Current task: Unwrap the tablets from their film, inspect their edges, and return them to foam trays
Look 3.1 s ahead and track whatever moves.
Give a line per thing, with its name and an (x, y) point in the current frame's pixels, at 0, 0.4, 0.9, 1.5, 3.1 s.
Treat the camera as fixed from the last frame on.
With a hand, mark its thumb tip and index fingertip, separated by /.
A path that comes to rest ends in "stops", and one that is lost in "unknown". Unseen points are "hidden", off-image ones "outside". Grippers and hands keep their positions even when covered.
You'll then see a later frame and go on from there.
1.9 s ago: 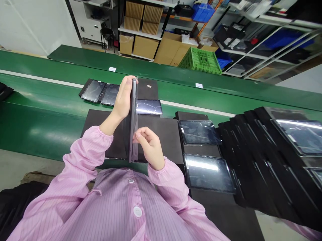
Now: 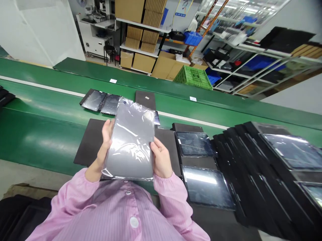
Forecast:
gray tablet: (131, 141) (135, 136) (136, 136) (139, 145) (112, 144)
gray tablet: (157, 118) (157, 118) (157, 118) (157, 118) (148, 111)
clear plastic back film: (131, 141) (136, 136) (104, 144) (141, 145) hidden
left hand: (112, 138)/(120, 136) (128, 157)/(130, 148) (128, 156)/(130, 147) (124, 153)/(123, 142) (100, 145)/(99, 144)
right hand: (149, 141)/(146, 135) (144, 144)/(143, 144) (122, 168)/(125, 170) (149, 146)/(145, 136) (159, 104)/(159, 105)

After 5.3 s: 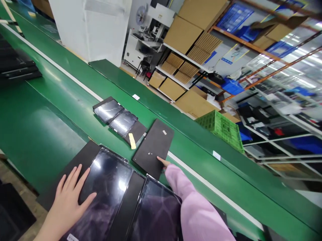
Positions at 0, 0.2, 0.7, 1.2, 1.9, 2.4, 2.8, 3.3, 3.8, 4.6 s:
black foam tray with white sticker: hidden (152, 148) (143, 134) (134, 121) (121, 123) (120, 123) (120, 123) (120, 123) (122, 124) (124, 118)
yellow tape strip: (132, 141) (132, 141) (132, 141) (132, 141) (131, 144) (131, 146) (130, 148) (139, 124) (129, 129) (129, 129)

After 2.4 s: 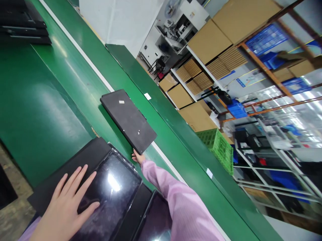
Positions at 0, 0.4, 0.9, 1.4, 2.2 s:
yellow tape strip: (135, 148) (133, 149) (150, 127) (138, 130) (138, 130)
right hand: (133, 150)/(132, 151) (133, 150)/(132, 151) (144, 135)/(142, 136) (145, 141)/(144, 143) (156, 134)/(156, 134)

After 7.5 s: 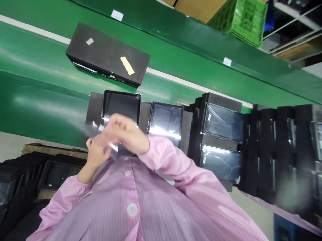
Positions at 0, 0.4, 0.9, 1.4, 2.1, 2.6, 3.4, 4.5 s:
gray tablet: (121, 115) (121, 115) (121, 115) (121, 115) (121, 115) (118, 120) (113, 122) (191, 148)
gray tablet: (166, 124) (166, 124) (166, 124) (166, 124) (166, 124) (163, 130) (141, 127) (192, 159)
clear screen film with label: (98, 133) (121, 118) (122, 120) (122, 120) (122, 120) (119, 120) (113, 123) hidden
clear screen film with label: (166, 124) (166, 124) (166, 124) (162, 126) (129, 149) (157, 127) (138, 123) hidden
left hand: (109, 143)/(111, 140) (120, 137)/(123, 130) (151, 155)/(154, 149) (149, 149)/(148, 151) (146, 158)/(150, 153) (119, 128)/(99, 116) (115, 116)/(113, 116) (170, 148)/(163, 126)
right hand: (104, 127)/(110, 127) (170, 91)/(168, 89) (185, 113)/(182, 108) (197, 137)/(181, 138) (160, 167)/(156, 168) (170, 136)/(177, 134) (157, 129)/(153, 124) (206, 177)/(203, 152)

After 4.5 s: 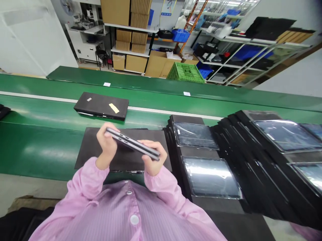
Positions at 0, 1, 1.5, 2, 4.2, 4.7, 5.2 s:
gray tablet: (134, 142) (136, 145) (141, 140) (144, 141) (133, 139) (133, 136) (132, 136)
gray tablet: (132, 146) (131, 145) (136, 140) (138, 141) (127, 139) (127, 136) (126, 137)
left hand: (106, 133)/(118, 133) (126, 107)/(137, 127) (137, 102)/(142, 123) (139, 103)/(144, 123) (124, 104)/(129, 110) (125, 105)/(133, 109) (124, 106)/(132, 109)
right hand: (139, 155)/(142, 144) (141, 154)/(140, 157) (145, 149)/(145, 153) (147, 150)/(147, 154) (131, 162)/(134, 153) (131, 161)/(133, 151) (129, 165)/(132, 148)

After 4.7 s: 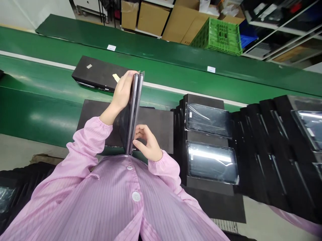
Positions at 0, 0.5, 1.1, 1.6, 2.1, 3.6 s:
gray tablet: (137, 114) (136, 114) (140, 117) (141, 120) (143, 120) (144, 132)
gray tablet: (130, 114) (129, 114) (134, 118) (135, 120) (133, 121) (138, 132)
left hand: (131, 70)/(141, 78) (129, 71)/(140, 79) (131, 82)/(142, 88) (132, 89)/(145, 92) unknown
right hand: (133, 141)/(135, 131) (130, 145)/(134, 128) (122, 141)/(133, 120) (122, 142)/(131, 120) (127, 146)/(131, 125) unknown

